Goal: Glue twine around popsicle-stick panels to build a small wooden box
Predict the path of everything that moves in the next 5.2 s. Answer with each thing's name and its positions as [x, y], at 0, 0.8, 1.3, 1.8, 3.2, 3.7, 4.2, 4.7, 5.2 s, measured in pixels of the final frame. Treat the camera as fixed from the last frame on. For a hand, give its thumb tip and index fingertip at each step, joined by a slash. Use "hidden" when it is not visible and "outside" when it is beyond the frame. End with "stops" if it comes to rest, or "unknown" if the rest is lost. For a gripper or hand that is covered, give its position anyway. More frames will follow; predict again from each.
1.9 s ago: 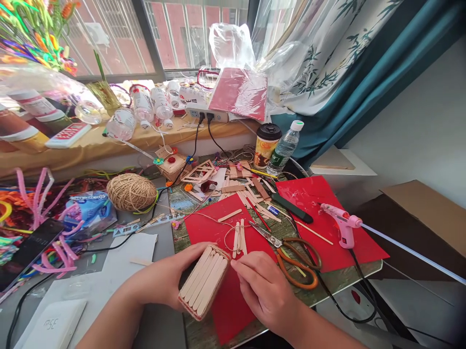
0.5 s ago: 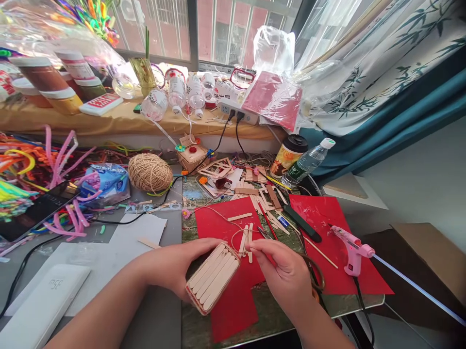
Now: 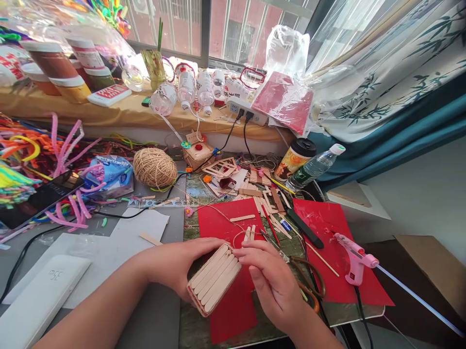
popsicle-stick box: [214, 278] [213, 278] [213, 279] [215, 276] [234, 252] [236, 242] [236, 255] [222, 246] [213, 248]
left hand: [197, 316]/[229, 250] [195, 315]/[229, 251] [196, 316]/[230, 252] [193, 305]/[228, 246] [223, 266]/[246, 252] [233, 267]/[247, 256] [215, 264]/[241, 251] [203, 258]/[225, 227] [200, 258]/[223, 229]
right hand: [253, 266]/[237, 262] [242, 264]/[229, 250] [238, 247]/[230, 253] [255, 235]/[253, 242] [267, 258]/[250, 246] [249, 267]/[250, 267] [282, 231]/[276, 238] [263, 243]/[260, 245] [271, 263]/[276, 270]

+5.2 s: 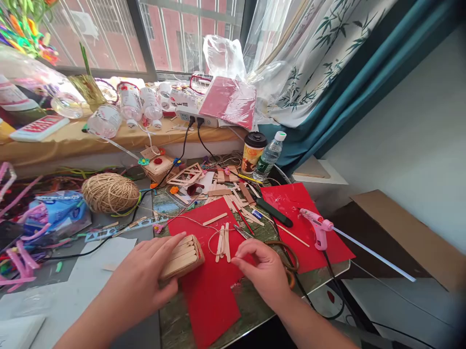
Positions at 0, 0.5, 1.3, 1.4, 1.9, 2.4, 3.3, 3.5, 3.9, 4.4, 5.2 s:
popsicle-stick box: [181, 258] [185, 258] [174, 261] [172, 261] [180, 260] [186, 257] [186, 267] [187, 267] [189, 265] [191, 260] [192, 261]
strand of twine: [207, 227] [207, 227] [207, 227] [209, 226] [223, 219] [229, 224] [210, 253] [208, 252] [209, 249] [223, 230] [225, 231]
right hand: [235, 255]/[240, 260] [270, 242]/[270, 247] [229, 226]/[225, 229] [230, 225]/[225, 229] [235, 220]/[228, 215] [235, 240]/[228, 239] [209, 257]/[199, 254] [212, 257]/[204, 258] [209, 255]/[209, 262] [208, 252]/[209, 261] [214, 263]/[210, 267]

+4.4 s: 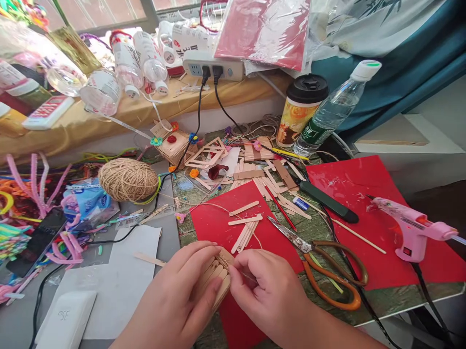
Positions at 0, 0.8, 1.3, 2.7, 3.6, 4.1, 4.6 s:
popsicle-stick box: [213, 275] [215, 276] [217, 278] [203, 279] [205, 274] stops
strand of twine: [256, 239] [258, 244] [263, 244] stops
pink hot glue gun: [411, 229] [411, 229] [411, 229] [343, 292] [274, 274] [273, 273] [275, 277]
left hand: [214, 278]/[222, 252] [215, 278]/[224, 256] [214, 279]/[224, 255] [196, 292]/[217, 257] [200, 285]/[217, 252] stops
right hand: [235, 266]/[236, 279] [243, 281]/[240, 289] [255, 265]/[251, 272] [330, 302]/[311, 274] [262, 293]/[261, 292] [260, 291]/[252, 285] [262, 291]/[244, 277]

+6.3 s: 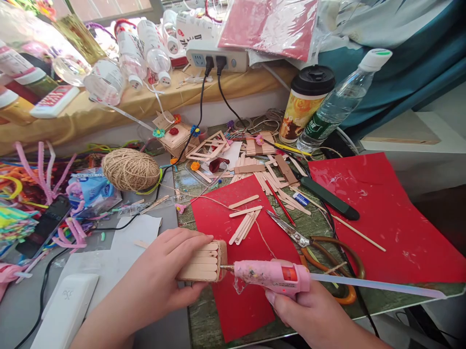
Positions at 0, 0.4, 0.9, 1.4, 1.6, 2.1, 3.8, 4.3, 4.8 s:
pink hot glue gun: [274, 277] [275, 281] [277, 284] [277, 287] [277, 288] [278, 292] [310, 266] [419, 217] [423, 224]
right hand: [262, 295]/[242, 283] [262, 296]/[256, 298] [268, 293]/[282, 307] [270, 293]/[284, 306] [272, 296]/[286, 309] [273, 304]/[282, 315] [291, 271]/[279, 256] [397, 219]/[395, 217] [416, 242]/[435, 242]

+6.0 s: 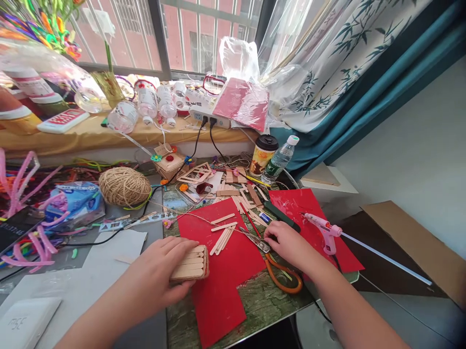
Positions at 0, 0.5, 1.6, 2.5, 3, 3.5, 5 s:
popsicle-stick box: [188, 264] [186, 265] [194, 255] [194, 254] [194, 255] [193, 256] [186, 268]
strand of twine: [248, 233] [229, 253] [220, 262] [214, 271] [208, 263] [208, 269] [212, 271]
right hand: [266, 236]/[265, 242] [258, 264]/[252, 267] [220, 280]/[217, 305] [212, 294]/[211, 299] [215, 294]/[208, 262] [213, 292]/[205, 263] [220, 268]/[228, 276]

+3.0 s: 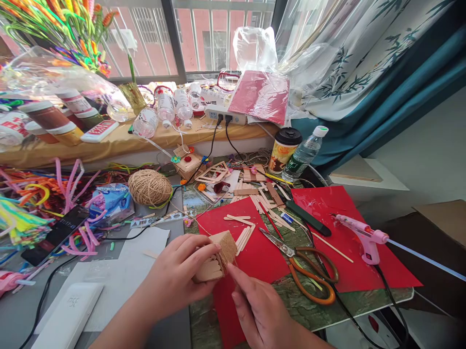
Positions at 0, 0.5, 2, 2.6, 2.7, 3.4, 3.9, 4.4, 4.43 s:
popsicle-stick box: [213, 256] [213, 257] [206, 268] [212, 272] [212, 273] [213, 273] stops
strand of twine: [229, 269] [229, 276] [235, 280] [247, 282] [247, 297] [236, 276] [259, 279] [240, 269] [240, 269]
left hand: [210, 268]/[220, 248] [210, 268]/[220, 245] [204, 282]/[221, 252] [201, 281]/[227, 257] [201, 283]/[226, 255] [234, 302]/[228, 253] [225, 297]/[231, 256] [224, 292]/[231, 259] [223, 291]/[231, 259]
right hand: [236, 298]/[228, 265] [234, 296]/[225, 266] [241, 272]/[249, 281] [241, 266]/[241, 275] [234, 280]/[241, 280] [236, 279]/[240, 284] [257, 248]/[259, 252] [236, 272]/[234, 276] [236, 273]/[233, 277]

